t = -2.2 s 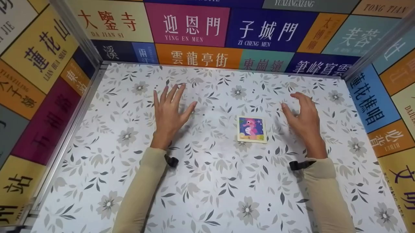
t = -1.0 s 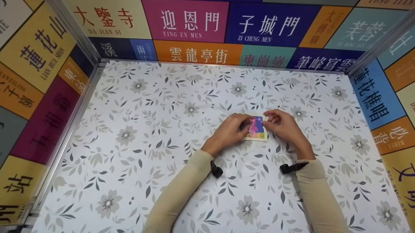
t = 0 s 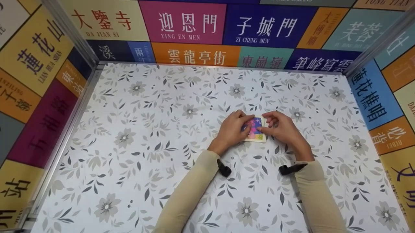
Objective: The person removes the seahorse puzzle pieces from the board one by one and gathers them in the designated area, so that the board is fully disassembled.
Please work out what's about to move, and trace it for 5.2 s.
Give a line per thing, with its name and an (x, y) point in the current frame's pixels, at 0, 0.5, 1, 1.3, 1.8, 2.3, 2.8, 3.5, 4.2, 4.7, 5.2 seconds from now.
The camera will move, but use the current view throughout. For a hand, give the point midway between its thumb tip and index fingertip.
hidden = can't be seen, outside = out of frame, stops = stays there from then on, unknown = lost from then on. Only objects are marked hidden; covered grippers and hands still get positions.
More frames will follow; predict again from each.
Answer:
blue puzzle piece with white bubbles: (258, 121) (258, 121) (258, 121) (258, 121) (258, 121) (258, 121) (257, 120) (255, 114) (236, 113) (229, 117) (229, 118)
left hand: (257, 118) (257, 118) (257, 119) (257, 119) (257, 118) (256, 118) (258, 118) (256, 112) (237, 110) (231, 114) (230, 114)

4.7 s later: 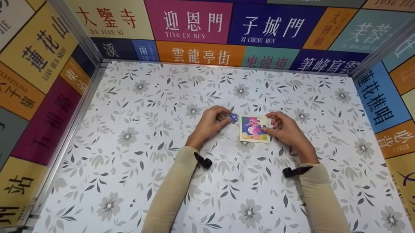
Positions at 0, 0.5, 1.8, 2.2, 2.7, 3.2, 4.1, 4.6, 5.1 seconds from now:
left hand: (235, 114) (234, 114) (236, 112) (249, 118) (257, 118) stops

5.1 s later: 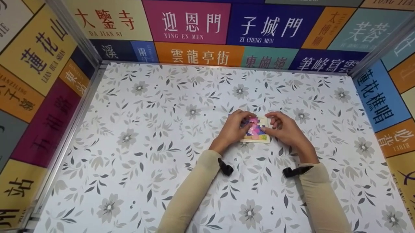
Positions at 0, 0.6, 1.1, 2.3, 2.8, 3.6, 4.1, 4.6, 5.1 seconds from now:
pink seahorse head puzzle piece: (254, 120) (253, 121) (253, 119) (235, 110) (224, 113) (224, 117) stops
left hand: (257, 118) (258, 117) (257, 114) (238, 107) (227, 110) (226, 113) (226, 113) (225, 107) (246, 118)

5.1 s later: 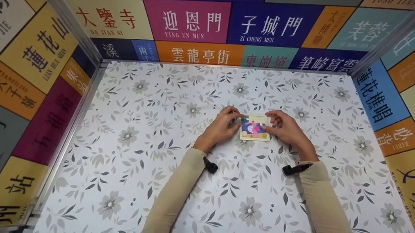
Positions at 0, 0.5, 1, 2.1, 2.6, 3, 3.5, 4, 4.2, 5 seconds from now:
green and blue corner puzzle piece: (244, 120) (245, 120) (245, 120) (245, 120) (244, 118) (244, 118) (232, 112) (216, 109) (210, 110) (212, 115)
left hand: (246, 117) (253, 119) (253, 119) (253, 117) (250, 115) (250, 115) (238, 109) (220, 105) (215, 108) (216, 112)

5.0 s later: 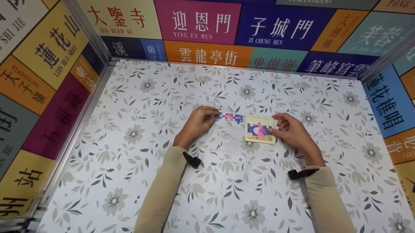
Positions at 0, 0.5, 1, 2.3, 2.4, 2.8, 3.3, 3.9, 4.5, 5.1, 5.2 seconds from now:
left hand: (222, 113) (222, 114) (222, 112) (271, 128) (270, 129) (270, 130) (271, 130) (268, 127) (269, 125) (266, 124) (263, 123)

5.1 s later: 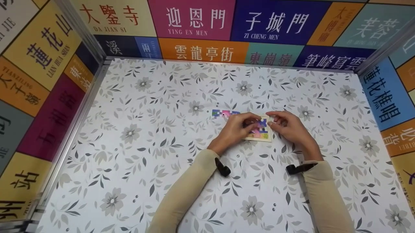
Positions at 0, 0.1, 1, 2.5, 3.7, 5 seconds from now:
dark blue edge puzzle piece: (263, 122) (260, 121) (236, 123) (236, 124) hidden hidden
left hand: (263, 120) (261, 119) (237, 120) (237, 119) (263, 123) (263, 124)

